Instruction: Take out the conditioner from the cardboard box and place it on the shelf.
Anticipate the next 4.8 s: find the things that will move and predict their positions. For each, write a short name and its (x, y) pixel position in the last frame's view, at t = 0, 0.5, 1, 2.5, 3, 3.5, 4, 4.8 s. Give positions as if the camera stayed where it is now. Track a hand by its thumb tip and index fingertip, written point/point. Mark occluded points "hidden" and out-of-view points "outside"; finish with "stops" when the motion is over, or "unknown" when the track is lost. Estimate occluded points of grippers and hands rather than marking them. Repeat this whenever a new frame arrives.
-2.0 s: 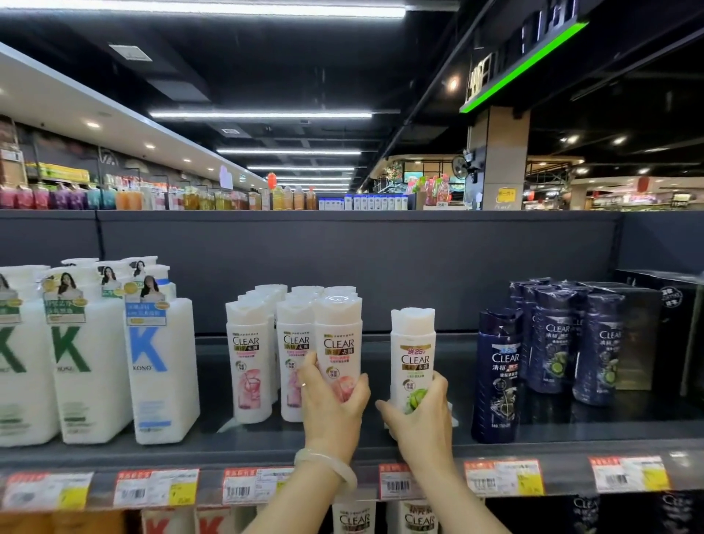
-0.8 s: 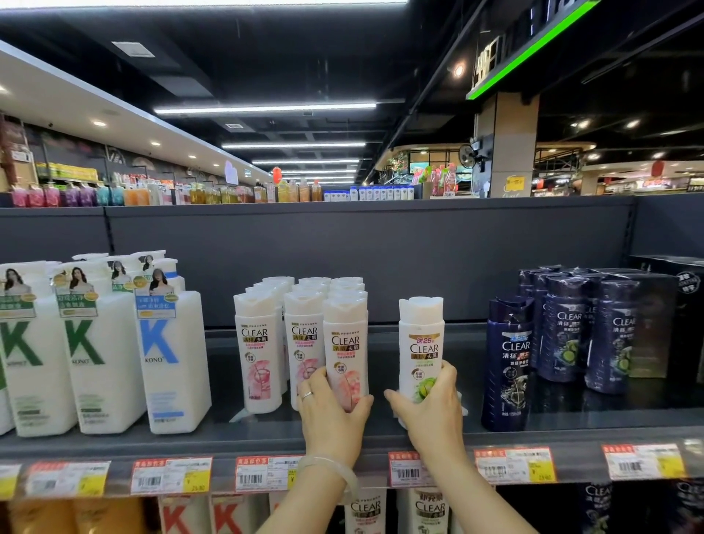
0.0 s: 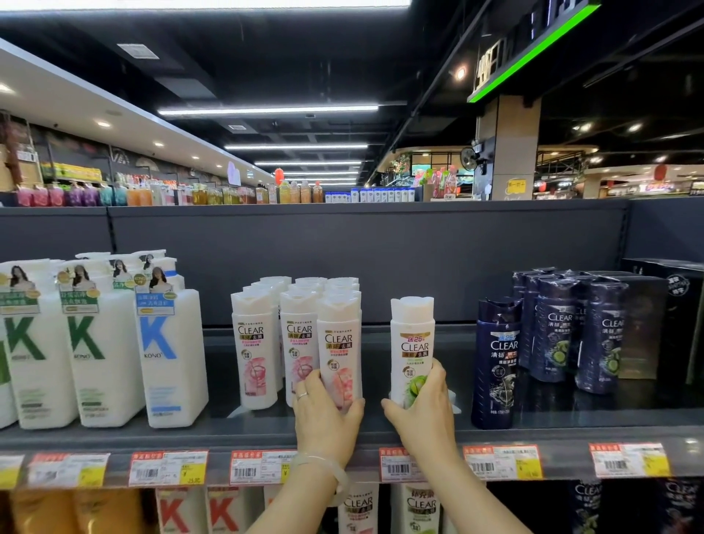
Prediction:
left hand: (359, 395)/(323, 372) (357, 395)/(321, 375) (351, 420)/(297, 379) outside outside outside outside outside
right hand: (383, 401)/(421, 355) (383, 401)/(421, 354) (373, 399)/(427, 349) outside outside outside outside outside

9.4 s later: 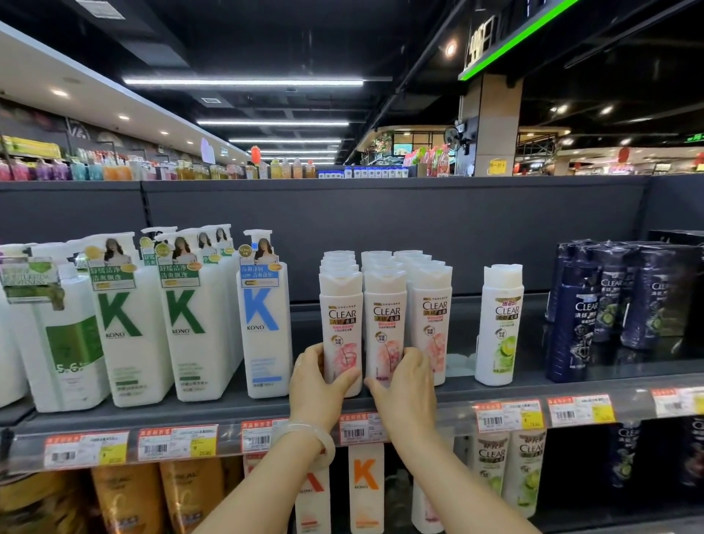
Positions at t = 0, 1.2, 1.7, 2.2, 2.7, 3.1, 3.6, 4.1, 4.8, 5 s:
left hand: (357, 368)/(337, 342) (393, 393)/(379, 367) (399, 394)/(384, 370) (399, 395)/(384, 372) (398, 396)/(381, 373) (403, 420)/(388, 377) (352, 435)/(330, 387) (360, 381)/(332, 367) (357, 376)/(333, 371) (357, 380)/(330, 365)
right hand: (367, 372)/(399, 349) (414, 374)/(442, 356) (438, 369)/(465, 344) (469, 362)/(503, 352) (472, 368)/(520, 342) (417, 429)/(425, 378) (411, 443)/(419, 389) (382, 375)/(400, 360) (372, 359)/(398, 362) (372, 365)/(401, 357)

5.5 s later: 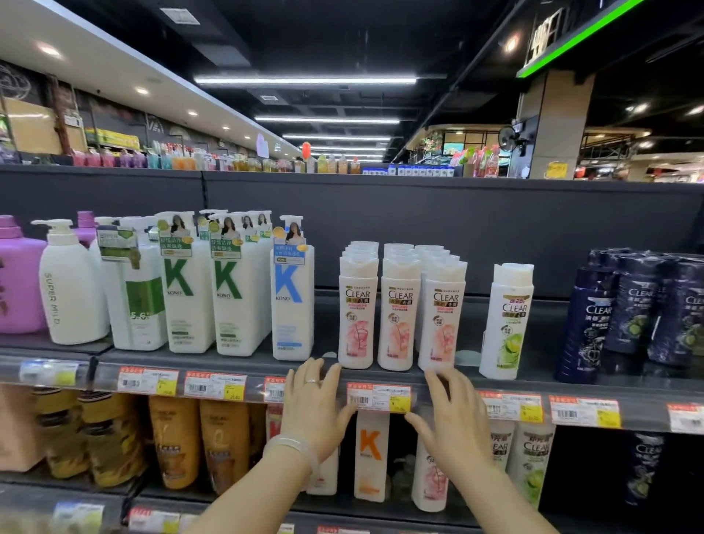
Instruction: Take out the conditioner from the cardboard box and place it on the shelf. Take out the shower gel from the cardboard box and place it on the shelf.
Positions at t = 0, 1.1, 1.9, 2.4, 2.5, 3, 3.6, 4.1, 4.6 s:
left hand: (355, 395)/(338, 354) outside outside outside outside outside outside outside outside/(692, 346)
right hand: (408, 418)/(427, 375) outside outside outside outside outside outside outside outside

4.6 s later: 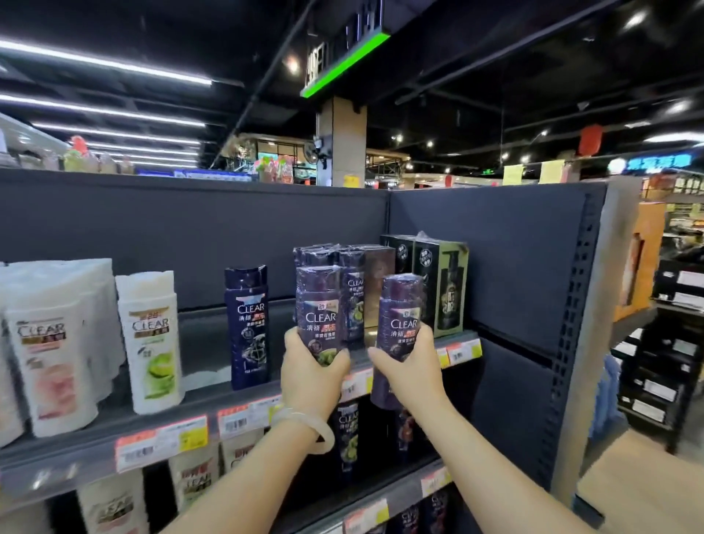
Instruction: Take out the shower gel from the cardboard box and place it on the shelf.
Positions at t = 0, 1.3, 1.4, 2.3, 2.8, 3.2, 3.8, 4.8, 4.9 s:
dark blue Clear bottle: (319, 328) (320, 303) (321, 303) (325, 300) stops
dark blue Clear bottle: (397, 340) (361, 300) stops
left hand: (345, 348)/(314, 326) (336, 317)/(308, 299) (337, 318)/(312, 299) (343, 318)/(314, 303) (334, 323)/(313, 310) (335, 322)/(311, 305) (255, 492)/(242, 473) unknown
right hand: (366, 347)/(396, 321) (343, 330)/(365, 310) (343, 329)/(366, 309) (342, 329)/(366, 311) (344, 329)/(367, 310) (345, 330)/(373, 303) (257, 451)/(255, 423) unknown

